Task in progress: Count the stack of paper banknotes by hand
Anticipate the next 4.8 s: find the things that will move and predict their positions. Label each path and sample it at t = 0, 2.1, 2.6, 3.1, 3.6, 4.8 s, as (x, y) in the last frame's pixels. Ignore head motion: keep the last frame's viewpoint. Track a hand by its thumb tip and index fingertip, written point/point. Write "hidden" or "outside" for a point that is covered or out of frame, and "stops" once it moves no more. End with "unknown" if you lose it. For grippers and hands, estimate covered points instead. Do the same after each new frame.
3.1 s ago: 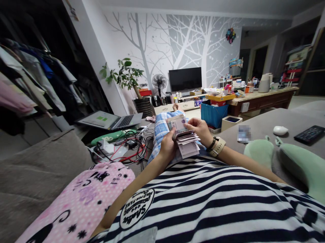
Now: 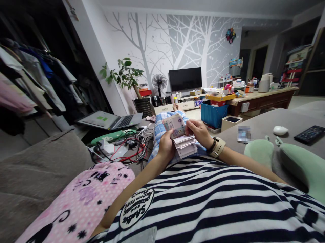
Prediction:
right hand: (182, 118)/(187, 132) (177, 121)/(190, 129) (179, 121)/(188, 129) (181, 118)/(190, 130) (179, 119)/(189, 126) (228, 109)/(230, 111)

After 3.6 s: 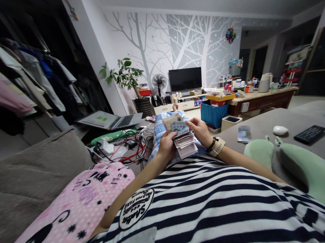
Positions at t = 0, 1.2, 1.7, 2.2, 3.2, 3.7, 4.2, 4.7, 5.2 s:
right hand: (178, 119)/(189, 126) (228, 109)/(229, 111) (253, 134)/(247, 130) (249, 134)/(245, 131) (244, 136)/(239, 134) (250, 133)/(246, 133) (251, 133)/(247, 130) (245, 135)/(241, 133) (250, 131)/(249, 132)

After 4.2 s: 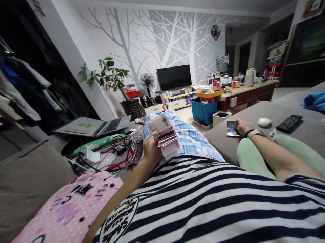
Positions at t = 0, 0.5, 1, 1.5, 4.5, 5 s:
right hand: (237, 128)/(233, 126) (232, 131)/(228, 129) (235, 127)/(235, 127) (239, 130)/(235, 127) (210, 103)/(208, 101) (158, 119)/(171, 126)

